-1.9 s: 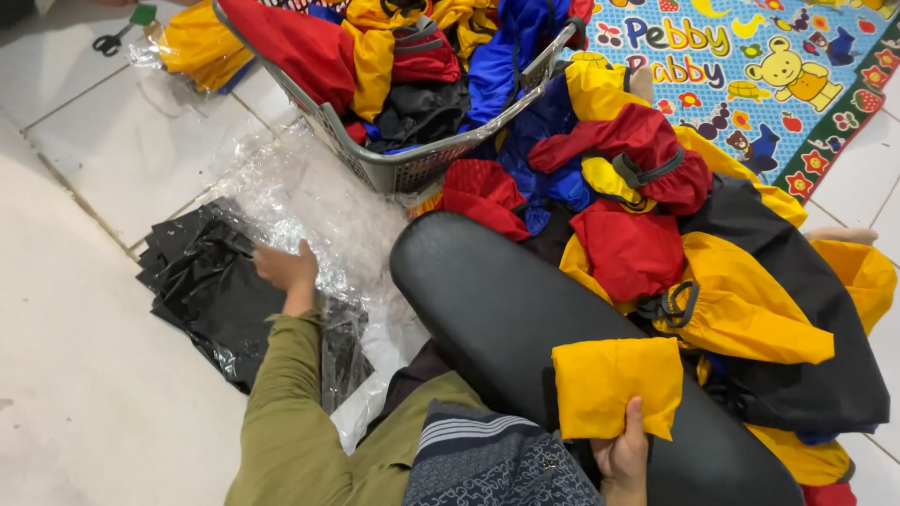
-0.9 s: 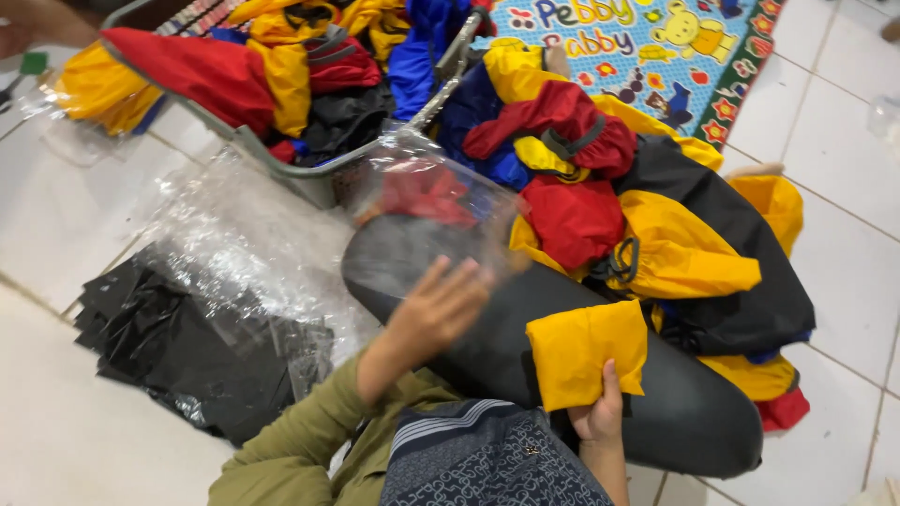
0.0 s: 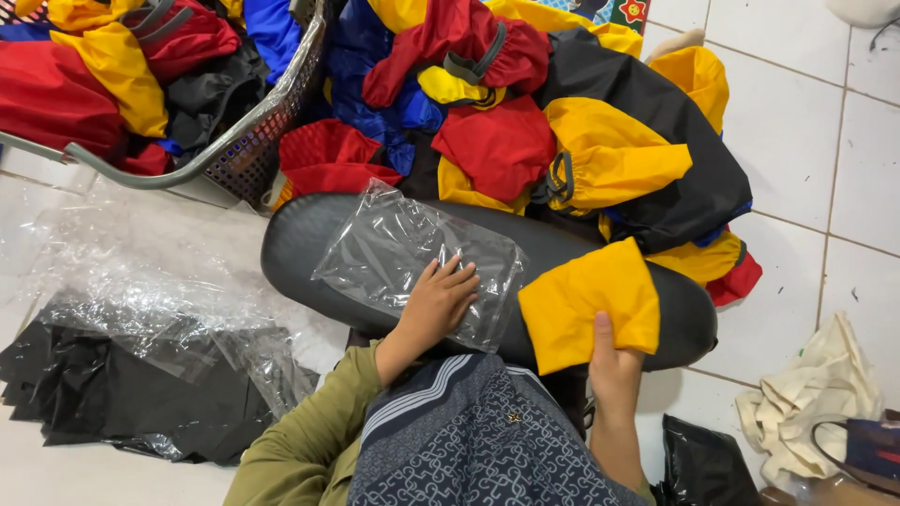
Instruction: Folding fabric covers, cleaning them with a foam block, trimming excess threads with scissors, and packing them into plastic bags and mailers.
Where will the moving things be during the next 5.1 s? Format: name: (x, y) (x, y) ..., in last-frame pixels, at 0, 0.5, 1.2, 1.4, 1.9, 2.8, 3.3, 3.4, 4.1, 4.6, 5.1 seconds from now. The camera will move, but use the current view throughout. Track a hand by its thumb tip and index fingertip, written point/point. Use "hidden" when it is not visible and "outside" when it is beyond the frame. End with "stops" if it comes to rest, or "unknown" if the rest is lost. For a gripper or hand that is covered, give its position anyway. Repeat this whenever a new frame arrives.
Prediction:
folded yellow fabric cover: (589, 305) (542, 301) (506, 326) (504, 313) (463, 283) (393, 254) (377, 244) (377, 245) (402, 260) (479, 343) (515, 292)
clear plastic bag: (418, 266) (419, 264) (415, 263) (414, 265) (418, 263) (410, 264) (414, 266) (411, 269) (443, 303) (506, 319) (499, 332)
left hand: (477, 297)/(480, 279) (483, 289)/(480, 285) (496, 304)/(505, 270) (496, 302)/(502, 267) (515, 336)/(515, 279) (514, 345)/(514, 281) (441, 353)/(438, 263) (440, 363)/(435, 276) (413, 321)/(421, 305) (450, 303)/(446, 313) (437, 365)/(431, 363)
right hand: (604, 323)/(620, 305) (555, 303)/(619, 281) (511, 308)/(512, 289) (505, 299)/(547, 270) (495, 337)/(490, 325) (405, 347)/(392, 326) (426, 325)/(412, 293) (447, 332)/(431, 289) (517, 296)/(515, 286) (526, 330)/(589, 249) (523, 391)/(525, 370)

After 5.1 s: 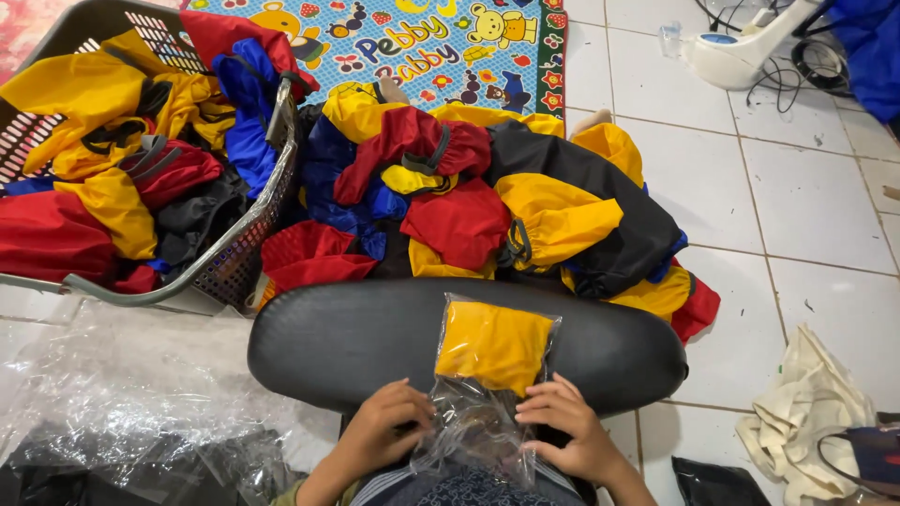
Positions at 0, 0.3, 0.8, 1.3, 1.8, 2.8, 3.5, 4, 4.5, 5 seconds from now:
folded yellow fabric cover: (494, 346) (493, 345) (495, 352) (488, 374) (489, 375) (486, 364) (490, 347) (489, 347) (497, 352) (483, 353)
clear plastic bag: (485, 387) (486, 388) (491, 402) (484, 413) (490, 405) (488, 346) (487, 333) (484, 329) (491, 335) (479, 338)
left hand: (432, 430)/(426, 429) (421, 432)/(419, 438) (423, 461)/(432, 450) (401, 438)/(424, 378) (438, 435)/(454, 412) (456, 365)/(417, 333) (500, 373)/(512, 340) (501, 363)/(513, 336) (492, 365)/(485, 329) (470, 342)/(423, 287)
right hand: (519, 443)/(517, 420) (559, 430)/(546, 416) (564, 450)/(552, 437) (530, 443)/(530, 395) (519, 442)/(518, 423) (514, 351)/(526, 362) (466, 374)/(480, 323) (473, 359)/(475, 323) (480, 365)/(527, 320) (514, 349)/(557, 297)

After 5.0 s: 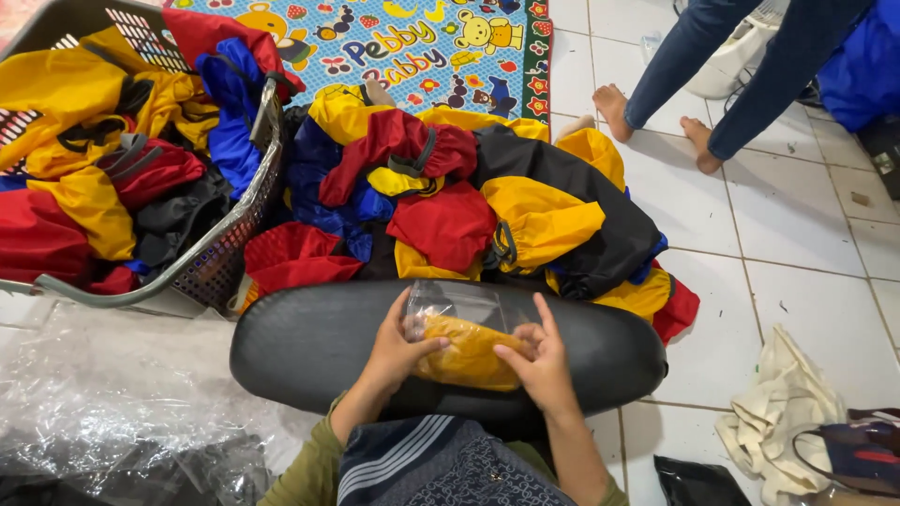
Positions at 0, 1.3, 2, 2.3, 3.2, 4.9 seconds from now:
folded yellow fabric cover: (468, 353) (465, 352) (461, 348) (460, 347) (486, 383) (510, 383)
clear plastic bag: (464, 337) (465, 352) (463, 348) (462, 347) (484, 386) (509, 384)
left hand: (454, 341)/(408, 287) (434, 367)/(422, 376) (423, 340)/(403, 339) (425, 337)/(415, 308) (441, 407)/(422, 345) outside
right hand: (499, 349)/(541, 297) (501, 360)/(511, 355) (442, 365)/(432, 331) (440, 361)/(434, 326) (480, 418)/(490, 356) (495, 385)/(526, 350)

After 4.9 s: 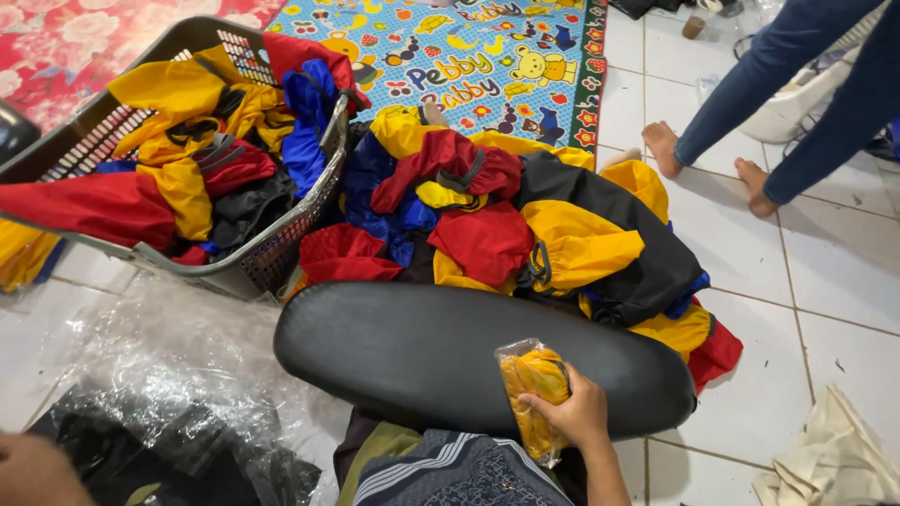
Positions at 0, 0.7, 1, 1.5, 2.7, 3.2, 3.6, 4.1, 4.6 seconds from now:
folded yellow fabric cover: (537, 398) (597, 396) (593, 387) (583, 387) (512, 419) (501, 391) (494, 373) (493, 369) (450, 382)
clear plastic bag: (536, 399) (599, 399) (596, 392) (583, 391) (512, 419) (501, 391) (494, 373) (493, 369) (450, 382)
black plastic mailer: hidden (466, 269) (396, 308) (377, 323) (455, 322) (446, 310) (435, 307) (429, 319) (402, 332)
left hand: (16, 421)/(24, 433) (407, 297)/(415, 270) (340, 314)/(336, 304) (380, 342)/(356, 320) (488, 379)/(492, 355) (464, 385)/(463, 368) (484, 409)/(475, 392) (482, 406)/(483, 402) (460, 419)/(463, 417)
right hand: (522, 397)/(556, 368) (602, 391)/(605, 374) (604, 384)/(602, 374) (582, 386)/(595, 361) (486, 405)/(527, 381) (497, 356)/(526, 362) (493, 350)/(520, 351) (499, 396)/(493, 378) (446, 401)/(449, 377)

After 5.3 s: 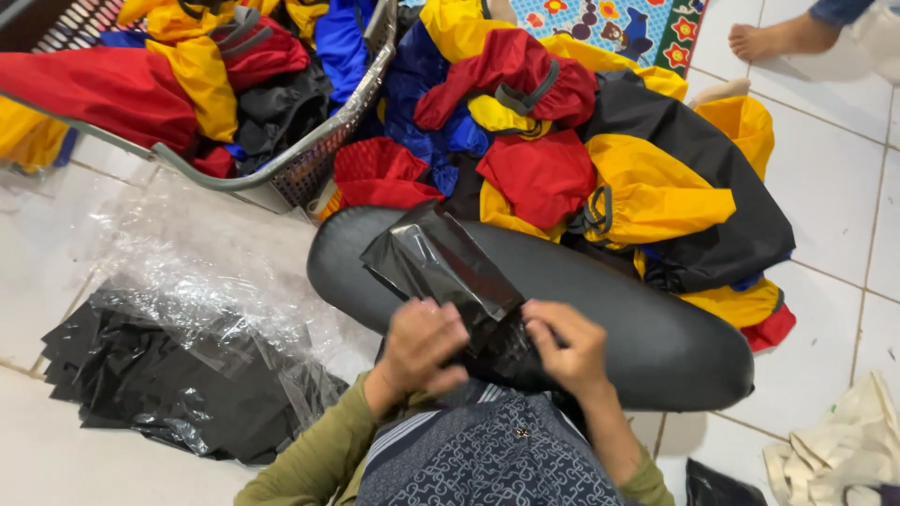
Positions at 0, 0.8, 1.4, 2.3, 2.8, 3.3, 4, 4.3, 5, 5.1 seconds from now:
black plastic mailer: (450, 285) (519, 322) (505, 313) (509, 318) (523, 328) (508, 317) (514, 303) (511, 295) (510, 287) (509, 287)
left hand: (471, 370)/(470, 328) (525, 342)/(543, 294) (511, 351)/(529, 307) (465, 373)/(485, 368) (471, 373)/(479, 342) (462, 323)/(468, 322) (531, 342)/(544, 300) (523, 336)/(535, 295) (523, 326)/(531, 283) (523, 325)/(531, 283)
right hand: (519, 328)/(524, 310) (573, 346)/(576, 303) (494, 312)/(502, 270) (564, 407)/(540, 367) (583, 382)/(566, 363) (558, 334)/(552, 344) (548, 310)/(567, 291) (493, 322)/(498, 275) (496, 301)/(498, 261) (496, 300)/(498, 261)

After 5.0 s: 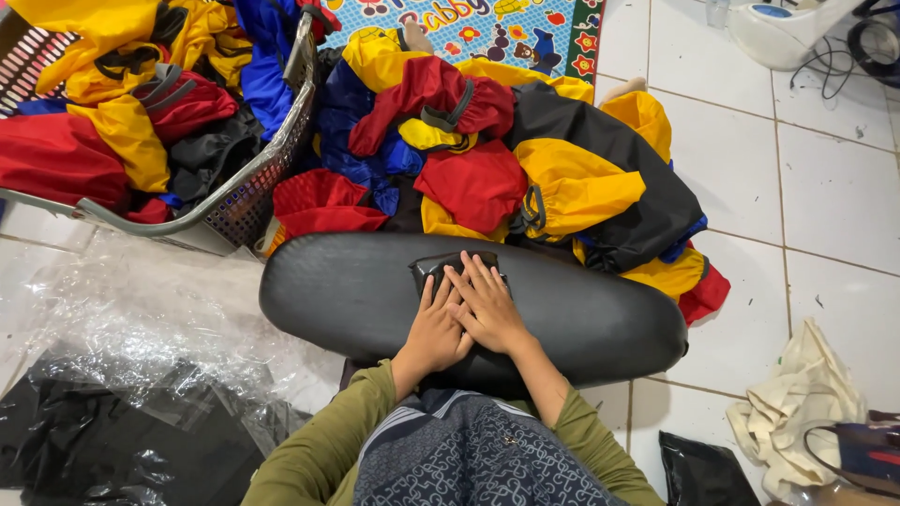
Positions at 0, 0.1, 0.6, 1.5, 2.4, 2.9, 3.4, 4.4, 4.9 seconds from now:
black plastic mailer: (460, 292) (459, 292) (457, 295) (510, 275) (492, 322) (493, 321) (503, 343) (725, 503) (732, 461)
left hand: (477, 327)/(479, 286) (478, 326)/(480, 285) (477, 324)/(477, 286) (452, 367)/(429, 290) (471, 333)/(477, 301) (468, 328)/(477, 301) (468, 363)/(473, 313) (469, 333)/(472, 308) (470, 324)/(476, 301)
right hand: (449, 307)/(445, 269) (448, 306)/(445, 269) (449, 302)/(442, 271) (512, 303)/(528, 258) (461, 325)/(465, 288) (460, 322)/(463, 289) (496, 339)/(524, 293) (699, 505)/outside (650, 278)/(672, 257)

